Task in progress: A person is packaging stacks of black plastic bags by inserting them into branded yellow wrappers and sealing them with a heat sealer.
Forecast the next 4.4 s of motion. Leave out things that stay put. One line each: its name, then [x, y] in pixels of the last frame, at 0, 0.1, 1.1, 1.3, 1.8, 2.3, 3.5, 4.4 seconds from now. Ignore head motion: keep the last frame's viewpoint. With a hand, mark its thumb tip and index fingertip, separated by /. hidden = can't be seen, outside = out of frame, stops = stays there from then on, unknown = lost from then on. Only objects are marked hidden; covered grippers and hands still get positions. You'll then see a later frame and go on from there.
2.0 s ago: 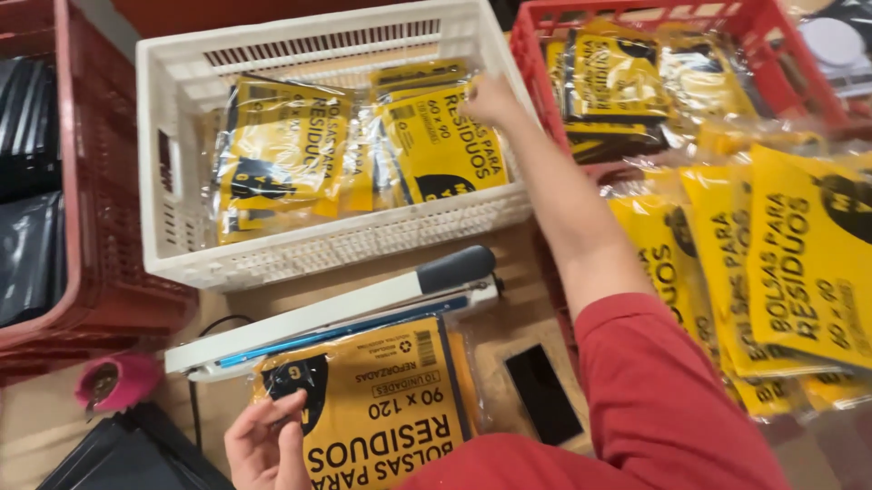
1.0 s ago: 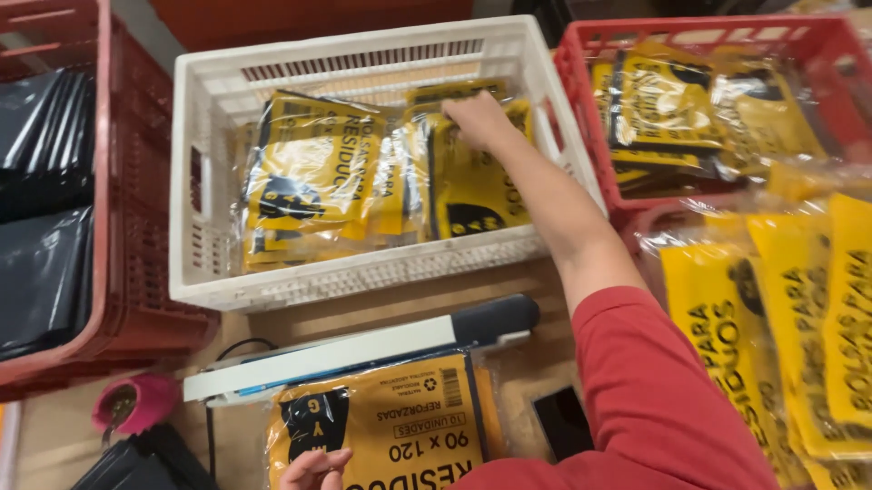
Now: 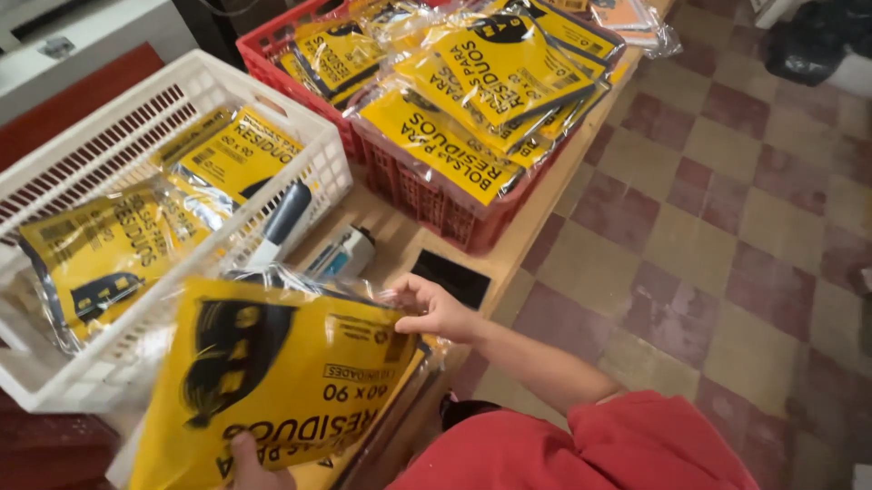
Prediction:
yellow 60x90 bag pack: [279, 381] [321, 388] [340, 391] [334, 394] [330, 410] [336, 416] [339, 422] [322, 415]
white heat sealer with lever: [266, 259] [266, 259] [266, 259] [266, 259] [266, 259] [237, 367] [242, 363] [161, 374]
left hand: [224, 429]/[241, 432] [278, 420]/[233, 400] [236, 412]/[245, 410] [223, 419]/[236, 420] [214, 438]/[225, 432] [215, 452]/[236, 450] [272, 431]/[271, 440] [267, 443]/[257, 435]
right hand: [393, 325]/[387, 303] [400, 344]/[377, 313] [332, 301]/[332, 299] [322, 299]/[326, 291] [256, 331]/[250, 330] [238, 348]/[257, 335] [248, 340]/[279, 325] [274, 323]/[267, 316]

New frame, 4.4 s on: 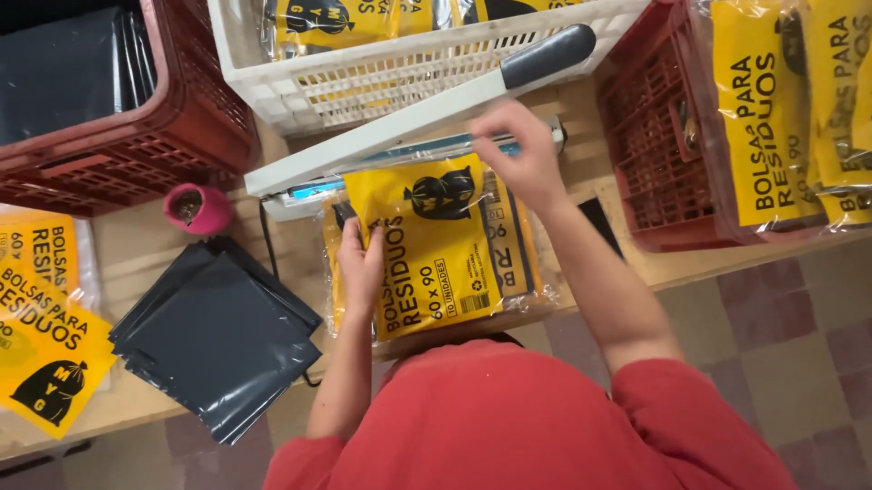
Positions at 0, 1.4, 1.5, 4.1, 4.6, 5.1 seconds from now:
yellow 60x90 bag pack: [425, 245] outside outside stops
yellow 60x90 bag pack: [525, 8] [525, 8] [525, 8] outside outside [494, 163]
right hand: [466, 142]/[468, 131] outside outside outside outside [419, 162]/[423, 168]

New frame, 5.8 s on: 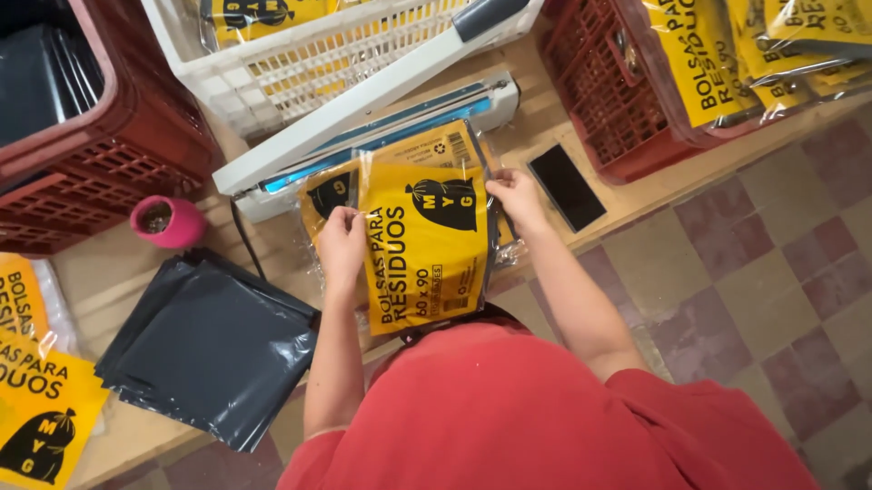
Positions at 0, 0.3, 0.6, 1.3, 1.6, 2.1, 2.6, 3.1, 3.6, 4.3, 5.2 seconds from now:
yellow 60x90 bag pack: [428, 245] [419, 258] [407, 238] [403, 236] [399, 230] [403, 231] [405, 229] [407, 236] [400, 236] [415, 246] [409, 249]
white heat sealer with lever: [375, 109] [375, 109] [375, 109] [365, 120] [361, 143] [364, 152] [366, 156] [367, 162] [367, 134] stops
left hand: [363, 217]/[362, 217] [341, 215]/[347, 218] [319, 213]/[323, 216] [302, 212]/[311, 217] [298, 212]/[309, 230] [350, 217]/[344, 227] [372, 221]/[359, 234] [372, 225]/[360, 237] [365, 228]/[356, 235] [383, 240]/[359, 224] [318, 197]/[312, 196]
right hand: [484, 181]/[494, 171] [476, 185]/[480, 179] [452, 153]/[454, 147] [363, 93]/[381, 102] [363, 101]/[396, 111] [378, 115]/[397, 120] [381, 115]/[397, 121] [388, 116]/[401, 123] [385, 90]/[386, 105] [459, 173]/[461, 156] [439, 149]/[438, 147]

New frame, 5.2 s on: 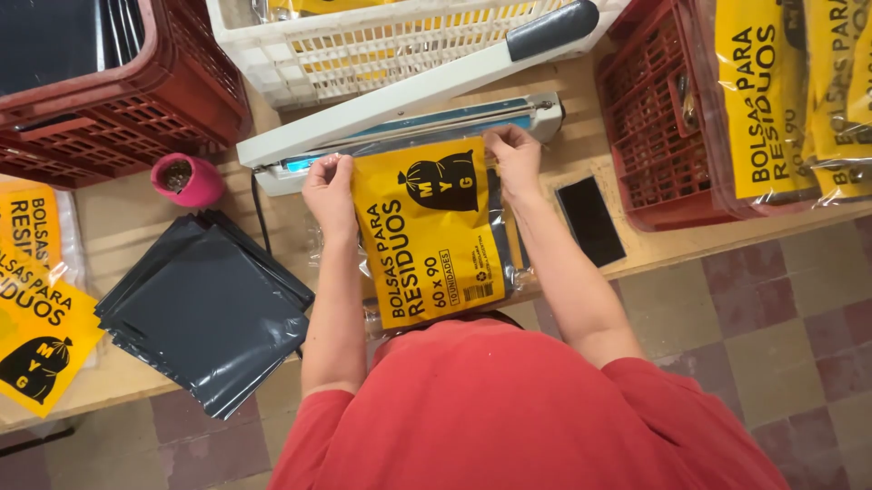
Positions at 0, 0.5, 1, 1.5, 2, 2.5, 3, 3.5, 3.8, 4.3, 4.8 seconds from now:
yellow 60x90 bag pack: [431, 231] [430, 232] [421, 223] [412, 218] [417, 235] [425, 239] [424, 246] [415, 251] [409, 256] [484, 219] outside
white heat sealer with lever: [416, 98] [416, 98] [416, 98] [404, 107] [399, 141] [409, 152] [410, 156] [388, 142] stops
left hand: [351, 160]/[346, 158] [344, 173]/[342, 168] [332, 172]/[320, 180] [316, 169]/[312, 179] [325, 181]/[316, 190] [396, 227]/[376, 223] [403, 233]/[385, 234] [384, 236]/[378, 234] [381, 254]/[377, 234] [387, 281]/[368, 236] [355, 305]/[343, 274]
right hand: [482, 136]/[482, 133] [486, 132]/[484, 127] [470, 126]/[483, 125] [393, 77]/[421, 74] [408, 117]/[424, 119] [419, 135]/[442, 128] [421, 137]/[444, 130] [420, 101]/[423, 91] [472, 232]/[493, 189] [591, 240]/[619, 208] outside

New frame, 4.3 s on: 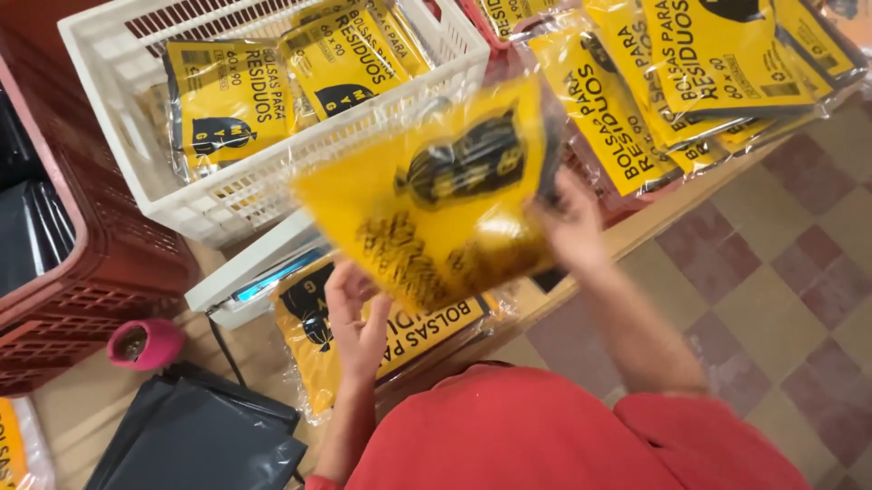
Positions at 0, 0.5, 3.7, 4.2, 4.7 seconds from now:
yellow 60x90 bag pack: [436, 197] outside outside stops
yellow 60x90 bag pack: [343, 68] [343, 68] [432, 264] [421, 270] [365, 345]
left hand: [382, 292]/[355, 260] [362, 332]/[343, 308] unknown
right hand: [521, 193]/[530, 162] outside [431, 205]/[434, 197] [427, 194]/[428, 197] [357, 249]/[367, 247]

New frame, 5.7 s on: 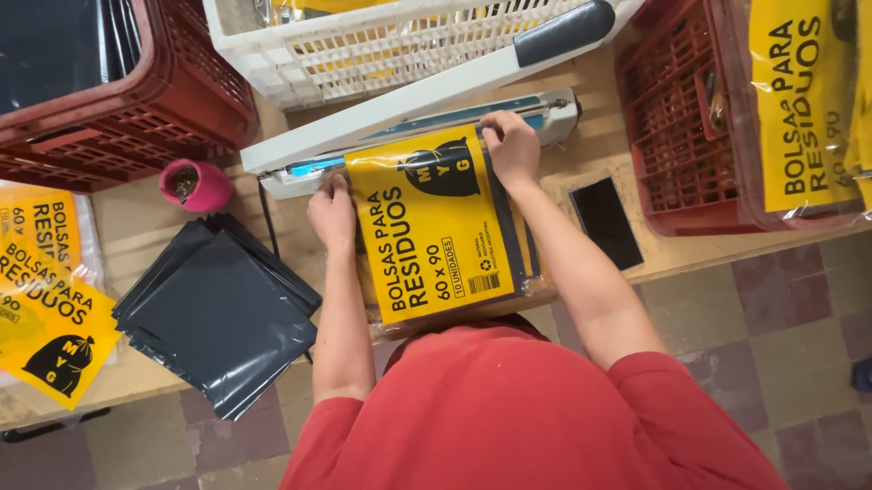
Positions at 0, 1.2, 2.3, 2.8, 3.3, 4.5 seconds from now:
yellow 60x90 bag pack: [433, 225] [433, 224] [442, 229] [442, 234] [438, 233] outside
white heat sealer with lever: [422, 103] [410, 124] [412, 126] [409, 133] [389, 204] [389, 204]
left hand: [341, 178]/[350, 184] [337, 173]/[348, 197] [406, 205]/[399, 209] [412, 208]/[400, 211] [405, 216]/[389, 209] [413, 292]/[410, 275]
right hand: [484, 130]/[481, 124] [423, 101]/[453, 112] [439, 114]/[460, 113] [439, 112]/[458, 110] [457, 147]/[449, 122] outside

